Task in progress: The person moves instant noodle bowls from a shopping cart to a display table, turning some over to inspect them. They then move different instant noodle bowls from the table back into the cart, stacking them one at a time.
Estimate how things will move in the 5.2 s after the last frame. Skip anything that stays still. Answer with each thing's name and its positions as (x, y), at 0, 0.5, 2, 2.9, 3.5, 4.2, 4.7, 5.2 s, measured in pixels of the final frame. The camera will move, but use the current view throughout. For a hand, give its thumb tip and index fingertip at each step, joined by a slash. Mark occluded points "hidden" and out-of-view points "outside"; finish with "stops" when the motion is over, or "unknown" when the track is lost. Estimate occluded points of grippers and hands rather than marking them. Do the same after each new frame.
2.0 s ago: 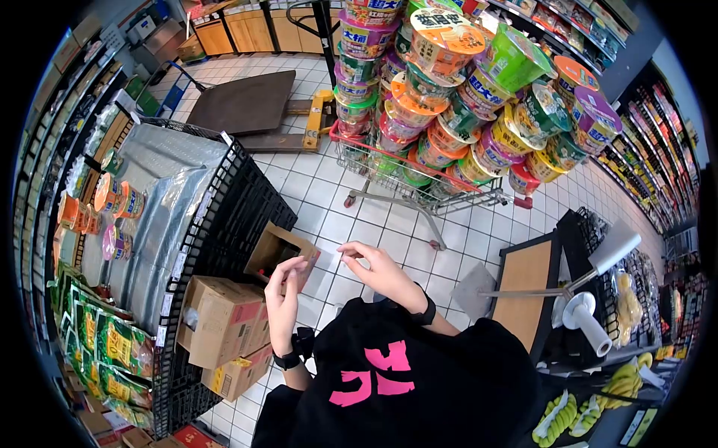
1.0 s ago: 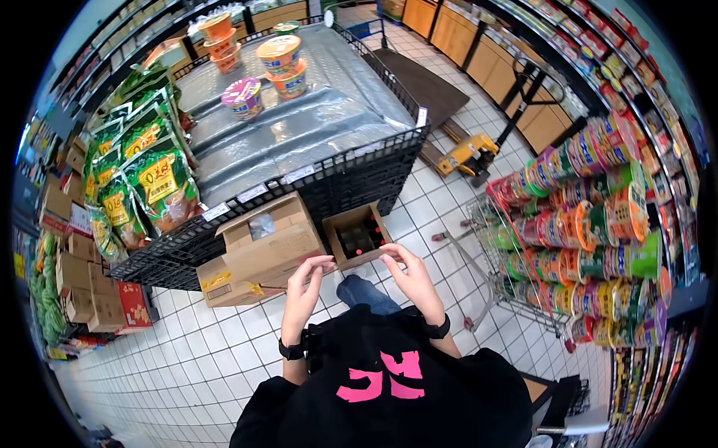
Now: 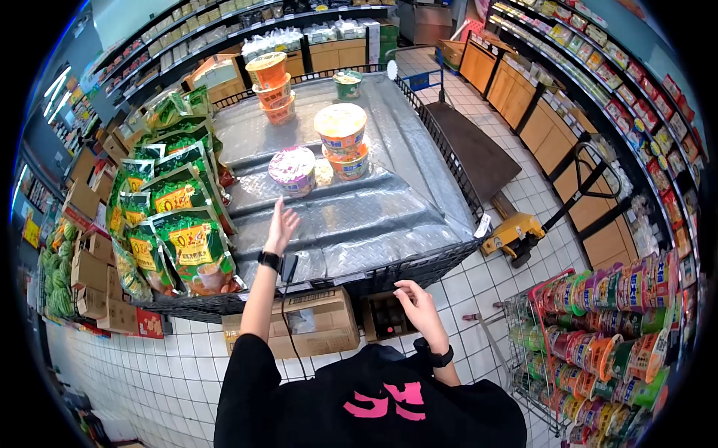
purple instant noodle bowl: (293, 170) (294, 169) (397, 397) outside outside outside hidden hidden
left hand: (278, 197)/(283, 199) (284, 170)/(293, 176) (374, 374)/(391, 373) outside outside outside outside/(620, 435) unknown
right hand: (399, 289)/(398, 282) (427, 313)/(429, 307) (370, 414)/(433, 406) outside outside outside unknown

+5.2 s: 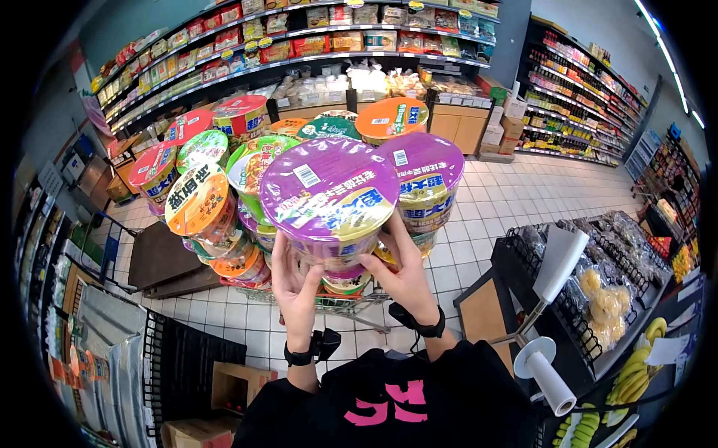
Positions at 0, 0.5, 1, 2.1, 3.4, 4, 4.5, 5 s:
purple instant noodle bowl: (330, 199) (326, 200) (326, 197) (339, 178) stops
purple instant noodle bowl: (420, 177) (420, 177) (420, 176) (433, 177) (443, 165) stops
bright green instant noodle bowl: (254, 170) (254, 170) (254, 170) (254, 170) (267, 166) (261, 175) stops
left hand: (320, 263)/(282, 227) (343, 256)/(289, 242) (361, 245)/(290, 239) (306, 226)/(253, 215) (299, 188)/(220, 172) (292, 195)/(220, 182) (251, 237)/(212, 240) (237, 249)/(206, 249)
right hand: (360, 255)/(383, 200) (432, 248)/(463, 210) (411, 228)/(452, 171) (421, 232)/(456, 187) (369, 227)/(398, 187) (357, 213)/(382, 178) (353, 226)/(387, 181) (384, 265)/(386, 233)

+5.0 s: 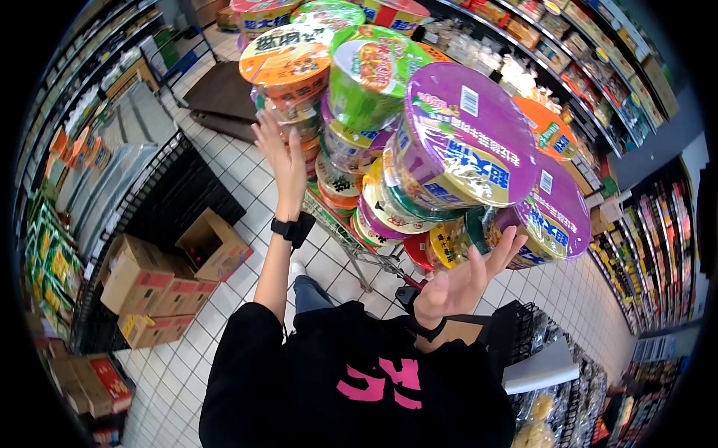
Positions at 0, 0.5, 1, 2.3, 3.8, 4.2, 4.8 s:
left hand: (297, 129)/(265, 108) (278, 134)/(254, 112) (189, 181)/(187, 161) (125, 289)/(127, 287) (74, 172)/(76, 167) (81, 162)/(81, 152) (73, 158)/(72, 147)
right hand: (436, 270)/(465, 240) (407, 257)/(433, 232) (334, 229)/(354, 209) (146, 232)/(155, 216) (84, 159)/(95, 132) (83, 157)/(88, 133) (75, 155)/(81, 128)

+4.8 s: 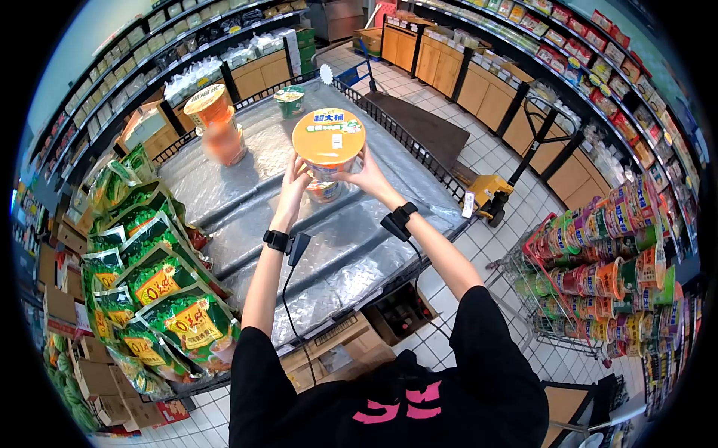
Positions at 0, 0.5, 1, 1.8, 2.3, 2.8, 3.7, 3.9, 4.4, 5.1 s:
large orange instant noodle bowl: (330, 143) (430, 156) (554, 223) (635, 338) (653, 354) hidden hidden hidden hidden (688, 256)
left hand: (308, 173)/(296, 146) (400, 187)/(393, 151) (522, 242)/(526, 204) (615, 337)/(624, 311) (636, 351)/(647, 327) (675, 332)/(685, 312) unknown
right hand: (333, 175)/(352, 130) (432, 198)/(461, 152) (543, 264)/(572, 227) (620, 361)/(640, 338) (637, 374)/(655, 354) unknown

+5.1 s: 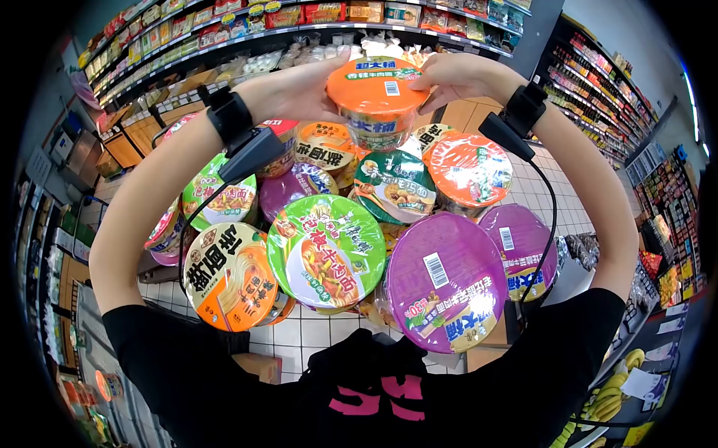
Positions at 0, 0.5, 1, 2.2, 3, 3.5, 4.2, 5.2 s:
large orange instant noodle bowl: (378, 99) (388, 103) (397, 119) (386, 157) (386, 157) (386, 157) hidden hidden
left hand: (349, 45)/(367, 73) (369, 53)/(378, 79) (373, 73)/(380, 106) (261, 181)/(291, 173) (155, 413)/(155, 391) outside outside outside
right hand: (406, 80)/(412, 82) (418, 100)/(423, 104) (431, 128)/(427, 115) (447, 311)/(444, 191) outside/(293, 433) (295, 431)/(282, 414) (240, 436)/(234, 425) (181, 431)/(183, 423)

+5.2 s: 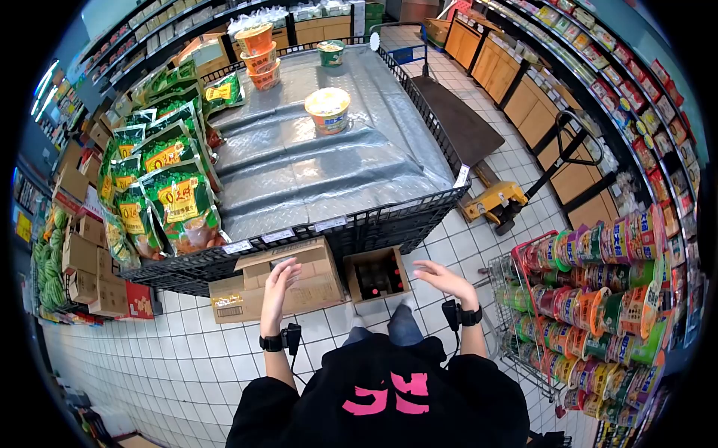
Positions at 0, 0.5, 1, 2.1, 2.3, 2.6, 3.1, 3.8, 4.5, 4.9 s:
large orange instant noodle bowl: (328, 111) (328, 111) (328, 111) (331, 107) (336, 110) (341, 113) (364, 135) (492, 197) (554, 394) (579, 425)
left hand: (288, 265)/(296, 258) (285, 189)/(291, 182) (301, 126)/(300, 126) (310, 105)/(307, 105) (311, 111)/(311, 107) (314, 124)/(311, 115) (336, 163)/(328, 136) (459, 225)/(462, 176) (532, 417)/(556, 385) (572, 438)/(591, 412)
right hand: (415, 271)/(412, 263) (395, 173)/(388, 170) (358, 102)/(358, 99) (349, 95)/(348, 87) (354, 100)/(355, 90) (365, 106)/(365, 93) (403, 135)/(403, 117) (541, 236)/(545, 201) (558, 435)/(578, 412) outside/(594, 442)

